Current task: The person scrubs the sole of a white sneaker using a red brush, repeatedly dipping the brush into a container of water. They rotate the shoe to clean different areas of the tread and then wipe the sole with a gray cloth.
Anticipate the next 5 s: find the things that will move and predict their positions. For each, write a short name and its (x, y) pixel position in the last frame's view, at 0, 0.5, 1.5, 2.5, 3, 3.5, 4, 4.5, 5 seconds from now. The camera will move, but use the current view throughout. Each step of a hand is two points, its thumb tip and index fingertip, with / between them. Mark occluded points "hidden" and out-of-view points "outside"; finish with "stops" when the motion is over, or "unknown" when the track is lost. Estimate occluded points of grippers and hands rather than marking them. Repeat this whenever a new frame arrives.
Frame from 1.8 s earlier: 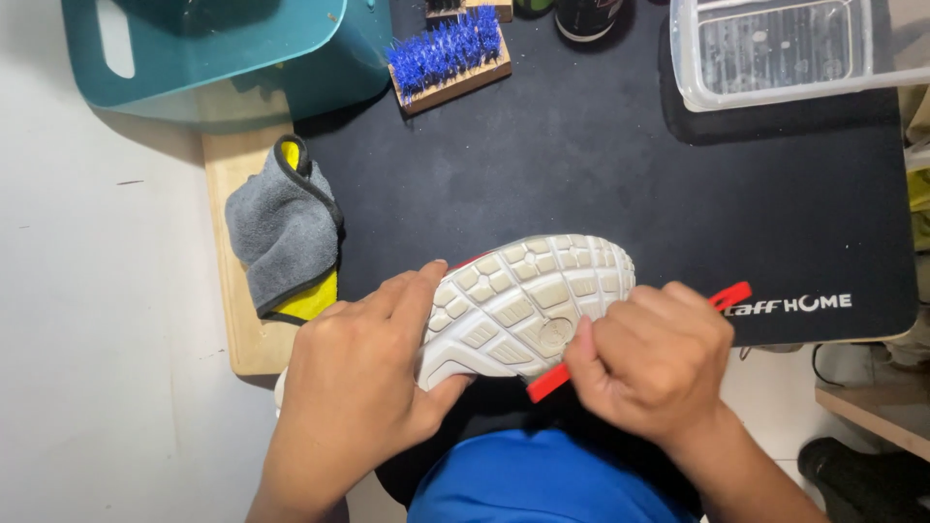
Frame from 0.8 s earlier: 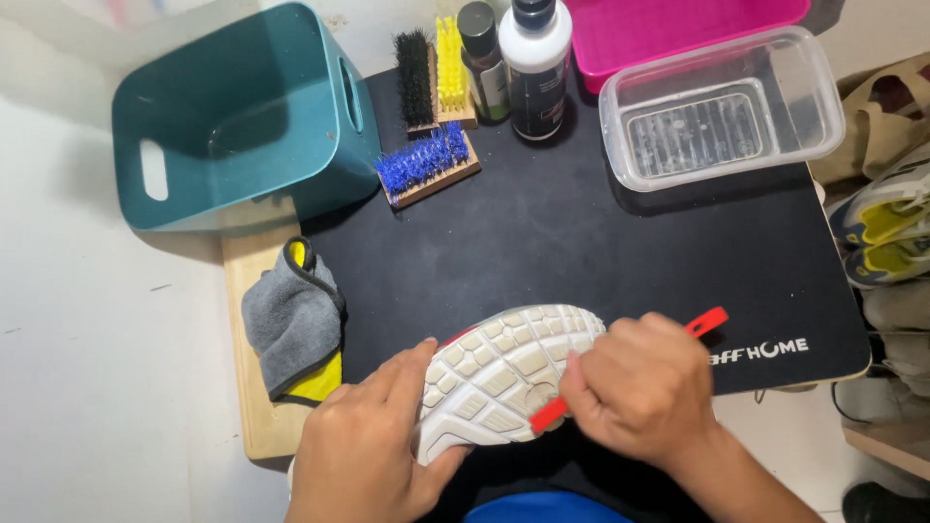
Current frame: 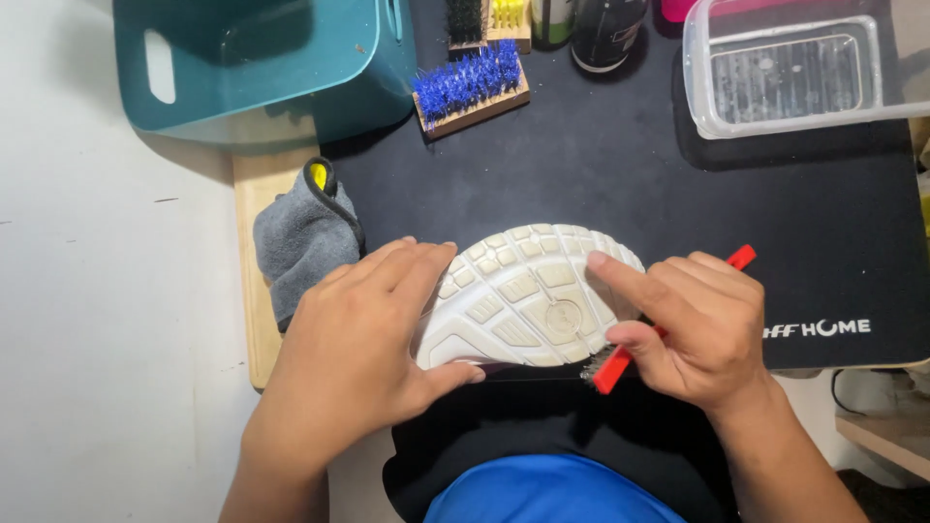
white-soled gray and red sneaker: (458, 314) (449, 311) (458, 305) (442, 301) (454, 327) (435, 259) (436, 255) (428, 255) (417, 269)
red wire brush: (676, 318) (665, 312) (672, 305) (689, 317) (712, 300) (866, 214) (836, 213) (791, 303) (716, 272)
left hand: (475, 378)/(450, 252) (553, 477)/(572, 451) (577, 511)/(597, 482) (567, 401)/(518, 315) (556, 356)/(464, 253) (507, 293)/(448, 183) (513, 296)/(450, 183) (507, 296)/(448, 176) (488, 308)/(433, 185)
right hand: (616, 332)/(597, 260) (597, 295)/(579, 256) (605, 286)/(584, 251) (634, 289)/(620, 249) (644, 261)/(691, 317) (844, 128)/(873, 227) (803, 181)/(806, 226) (754, 303)/(729, 287) (708, 278)/(693, 276)

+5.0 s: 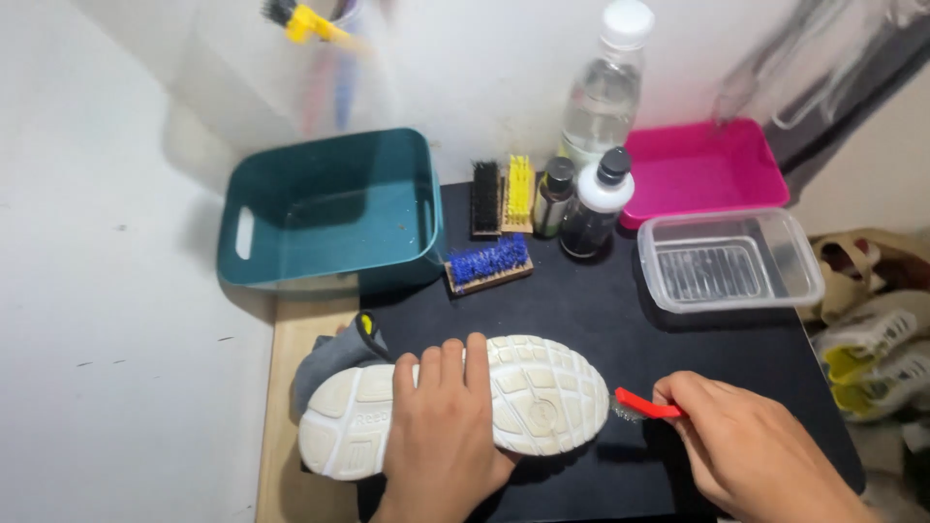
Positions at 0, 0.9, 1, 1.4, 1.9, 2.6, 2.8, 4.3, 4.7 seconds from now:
white-soled gray and red sneaker: (453, 407) (421, 413) (418, 412) (412, 418) (400, 433) (400, 434) (413, 428) (447, 415) (447, 415)
red wire brush: (687, 414) (422, 218) (405, 208) (395, 205) (424, 220) (463, 232) (482, 283) hidden hidden
left hand: (509, 444)/(474, 340) (467, 363)/(465, 348) (470, 362)/(468, 347) (471, 349)/(467, 353) (456, 356)/(458, 356) (451, 362)/(457, 359) (456, 363)/(463, 349) outside outside
right hand: (683, 419)/(671, 417) (397, 221)/(396, 219) (338, 234)/(382, 215) (361, 169)/(433, 237) (383, 227)/(442, 248) (424, 273)/(493, 266) (427, 312)/(486, 307) unknown

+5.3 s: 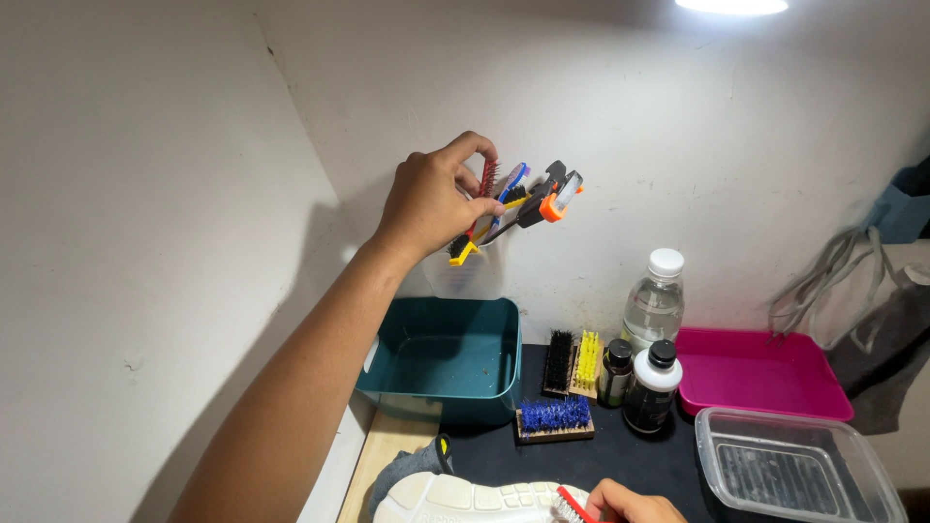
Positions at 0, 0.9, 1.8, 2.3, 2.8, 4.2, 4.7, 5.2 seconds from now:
white-soled gray and red sneaker: (491, 504) (491, 504) outside outside outside outside stops
red wire brush: hidden outside (776, 487) (784, 488) outside outside outside outside
red wire brush: (481, 208) (478, 230) (478, 230) hidden hidden hidden hidden hidden
left hand: (505, 214)/(487, 172) (460, 488)/(451, 447) outside/(456, 500) outside outside outside outside outside

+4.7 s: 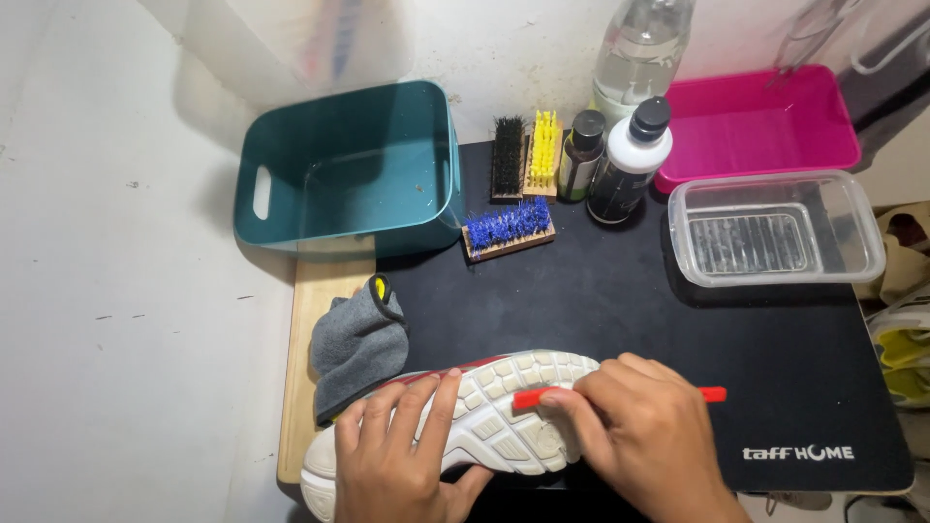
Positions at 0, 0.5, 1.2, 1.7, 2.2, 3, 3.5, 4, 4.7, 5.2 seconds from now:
white-soled gray and red sneaker: (459, 427) (461, 430) (475, 425) (488, 430) (486, 429) (489, 431) (488, 432) (495, 431) (496, 430) (488, 433)
red wire brush: (620, 397) (641, 408) (648, 413) (650, 421) (662, 435) (670, 440) (678, 444) (658, 421) (674, 480) (658, 449)
left hand: (492, 448)/(452, 377) (498, 453)/(450, 385) (594, 458)/(538, 360) (607, 461)/(545, 370) (607, 461)/(545, 369) (610, 467)/(546, 372) (608, 465)/(546, 374) (614, 466)/(552, 376) (613, 462)/(550, 370) (610, 465)/(548, 367)
right hand: (555, 391)/(590, 413) (584, 392)/(610, 420) (659, 424)/(631, 362) (667, 445)/(623, 373) (688, 472)/(624, 383) (691, 478)/(635, 388) (701, 473)/(645, 391) (672, 445)/(639, 373) (701, 509)/(655, 423) (681, 481)/(644, 402)

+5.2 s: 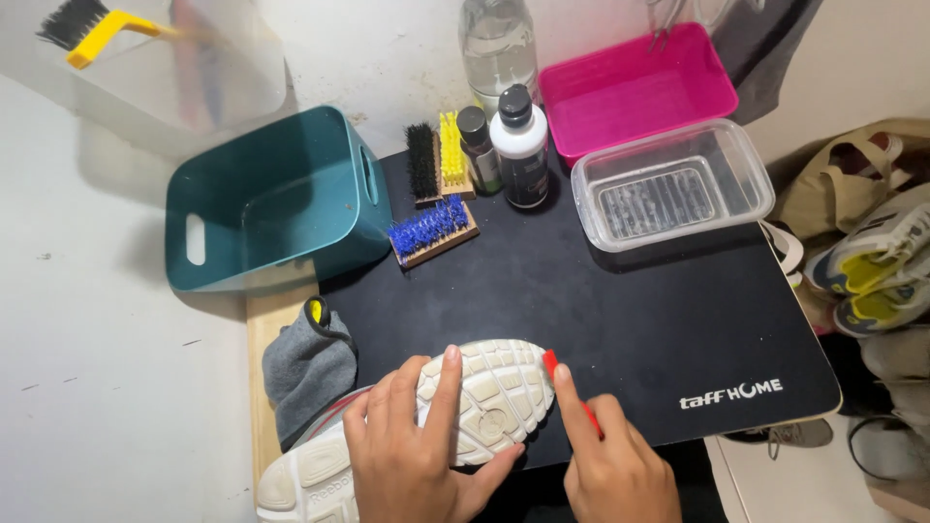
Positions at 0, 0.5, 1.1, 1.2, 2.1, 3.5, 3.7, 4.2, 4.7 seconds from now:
white-soled gray and red sneaker: (410, 427) (401, 434) (403, 437) (400, 434) (396, 435) (373, 433) (376, 435) (389, 416) (391, 417)
red wire brush: (587, 414) (585, 402) (594, 455) (593, 427) (579, 419) (584, 423) (612, 417) (630, 407) (603, 419)
left hand: (523, 437)/(454, 355) (519, 439)/(450, 357) (517, 445)/(450, 359) (518, 443)/(449, 357) (514, 441)/(446, 359) (398, 475)/(444, 358) (412, 475)/(451, 360) (454, 432)/(466, 353) (455, 416)/(467, 353)
right hand: (615, 442)/(566, 373) (602, 437)/(563, 364) (627, 466)/(576, 394) (612, 446)/(569, 376) (601, 449)/(557, 378) (544, 393)/(570, 447) (570, 389)/(588, 445) (593, 374)/(604, 421) (597, 415)/(586, 377)

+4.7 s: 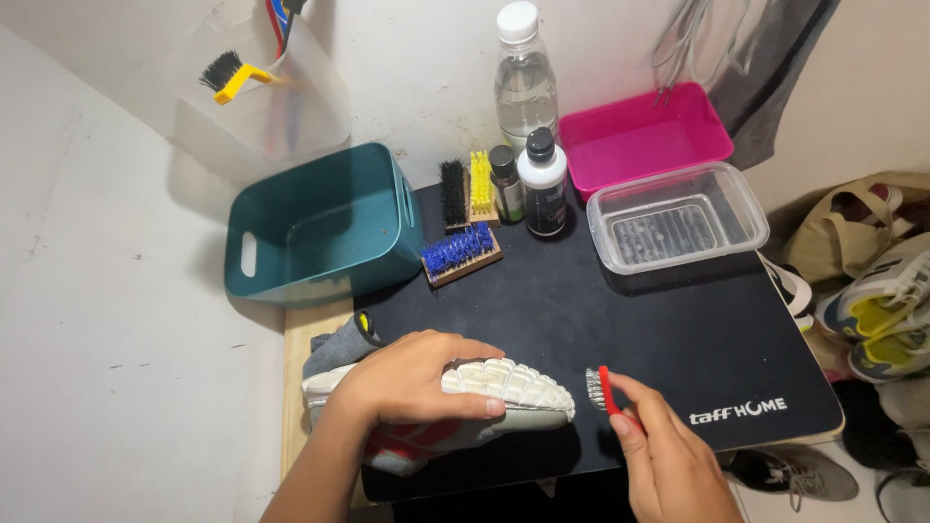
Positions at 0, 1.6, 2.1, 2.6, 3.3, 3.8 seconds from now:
white-soled gray and red sneaker: (437, 408) (448, 410) (444, 465) (427, 438) (417, 439) (406, 448)
red wire brush: (628, 423) (615, 443) (665, 468) (633, 467) (582, 441) (570, 433)
left hand: (498, 405)/(502, 357) (528, 453)/(509, 356) (453, 449)/(455, 413) (487, 495)/(468, 420) (484, 485)/(460, 389) (475, 481)/(449, 390)
right hand: (622, 418)/(610, 385) (609, 442)/(599, 389) (661, 499)/(638, 427) (650, 497)/(596, 431) (599, 443)/(531, 398) (585, 437)/(529, 397)

